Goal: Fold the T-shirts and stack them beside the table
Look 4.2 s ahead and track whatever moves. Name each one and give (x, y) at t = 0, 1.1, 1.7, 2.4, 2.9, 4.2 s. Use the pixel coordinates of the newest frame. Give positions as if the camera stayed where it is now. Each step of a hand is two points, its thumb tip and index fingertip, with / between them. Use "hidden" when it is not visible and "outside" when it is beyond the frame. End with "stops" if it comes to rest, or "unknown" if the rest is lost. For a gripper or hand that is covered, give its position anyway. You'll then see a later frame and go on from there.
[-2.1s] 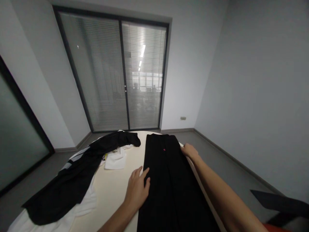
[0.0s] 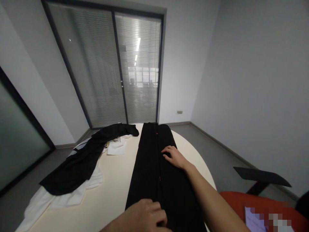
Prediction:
plain black T-shirt: (159, 162) (157, 160) (158, 155) (160, 149) (159, 149) (154, 167)
right hand: (164, 155)/(162, 153) (166, 186)/(151, 169) (162, 151)/(161, 150) (169, 132)/(171, 132) (175, 146)/(174, 140) (155, 177)/(155, 175)

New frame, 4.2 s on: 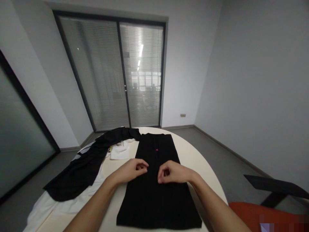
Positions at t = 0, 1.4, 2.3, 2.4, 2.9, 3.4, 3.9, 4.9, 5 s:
plain black T-shirt: (158, 174) (158, 170) (157, 166) (157, 166) (156, 164) (155, 168) (154, 184) stops
left hand: (146, 174)/(149, 169) (139, 160)/(138, 152) (137, 157)/(138, 147) (136, 156)/(138, 147) (138, 160)/(140, 151) (136, 156)/(136, 147) (141, 171)/(140, 164) (145, 175)/(147, 172) (144, 174)/(149, 171)
right hand: (160, 185)/(159, 183) (174, 154)/(172, 150) (175, 148)/(176, 141) (175, 147)/(175, 141) (155, 206)/(152, 188) (154, 211)/(150, 205) (151, 194)/(153, 193) (166, 177)/(162, 171) (167, 177)/(159, 170)

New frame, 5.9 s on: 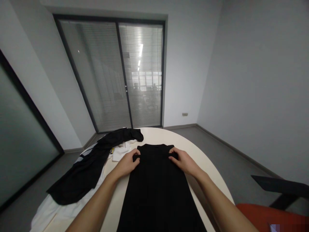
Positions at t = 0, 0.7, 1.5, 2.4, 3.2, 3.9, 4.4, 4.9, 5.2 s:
plain black T-shirt: (157, 186) (156, 186) (157, 185) (158, 178) (158, 179) (159, 179) (157, 178) (160, 179) (158, 181)
left hand: (138, 159)/(140, 156) (136, 163)/(136, 157) (138, 159)/(140, 152) (138, 155)/(139, 147) (153, 171)/(153, 160) outside/(174, 197) (167, 228)/(172, 192) (161, 185)/(162, 169) (151, 157)/(150, 149)
right hand: (171, 158)/(170, 155) (173, 158)/(174, 153) (174, 156)/(172, 153) (174, 150)/(171, 146) (163, 164)/(162, 154) (167, 156)/(166, 155) (152, 152)/(154, 146) (164, 151)/(161, 148) (164, 151)/(161, 148)

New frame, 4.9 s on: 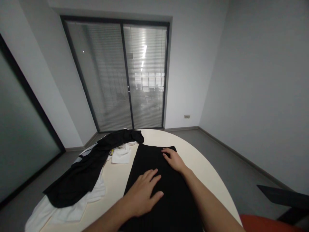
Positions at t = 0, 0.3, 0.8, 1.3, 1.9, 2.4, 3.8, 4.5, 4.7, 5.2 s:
plain black T-shirt: (159, 185) (158, 187) (158, 186) (158, 184) (159, 184) (159, 175) (160, 190) stops
left hand: (161, 192)/(162, 175) (151, 161)/(150, 152) (143, 155)/(140, 147) (139, 154)/(143, 149) (143, 148)/(144, 146) (139, 147)/(139, 144) (139, 198)/(147, 174) (131, 166)/(136, 162) stops
right hand: (164, 155)/(162, 152) (165, 155)/(162, 152) (173, 152)/(176, 150) (174, 151)/(174, 146) (175, 152)/(174, 150) (178, 152)/(179, 150) (159, 185)/(156, 166) (169, 168)/(166, 163) (176, 164)/(177, 165) (177, 168)/(177, 165)

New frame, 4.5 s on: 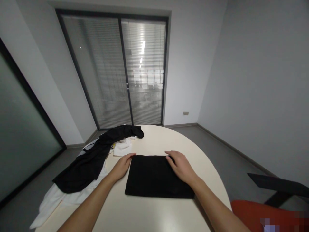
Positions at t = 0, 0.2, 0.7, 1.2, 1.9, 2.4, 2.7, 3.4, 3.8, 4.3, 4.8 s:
plain black T-shirt: (157, 177) (157, 177) (156, 175) (156, 174) (155, 174) (158, 176) (161, 178) (171, 168) (179, 150) (183, 141) (184, 139)
left hand: (133, 158)/(137, 154) (134, 159)/(137, 155) (133, 157)/(136, 156) (148, 176)/(151, 160) (137, 160)/(137, 157) (145, 184)/(141, 163) (147, 177)/(149, 166) (155, 180)/(159, 166) (151, 174)/(151, 165) stops
right hand: (167, 158)/(165, 154) (174, 155)/(175, 157) (174, 158)/(174, 156) (166, 180)/(160, 159) (171, 198)/(161, 179) (183, 157)/(183, 158) (172, 160)/(177, 167) (176, 149)/(177, 149) (182, 138)/(183, 138) (188, 132)/(190, 132) (177, 134)/(181, 129)

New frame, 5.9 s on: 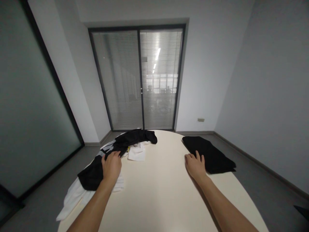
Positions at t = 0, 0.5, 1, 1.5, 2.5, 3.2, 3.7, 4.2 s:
black Nike T-shirt: (111, 158) (128, 157) (128, 158) (144, 173) (167, 183) (166, 183) (155, 178) (158, 178)
left hand: (118, 157)/(120, 153) (150, 173)/(156, 171) (150, 167)/(153, 167) (156, 176)/(154, 168) (164, 194)/(162, 178) (162, 196)/(162, 177) (172, 209)/(172, 194) (172, 188)/(175, 186)
right hand: (189, 160)/(186, 158) (186, 159)/(183, 156) (179, 160)/(176, 150) (184, 170)/(180, 169) (199, 153)/(198, 150) (200, 157)/(195, 147) (187, 169)/(185, 161) (193, 159)/(186, 155)

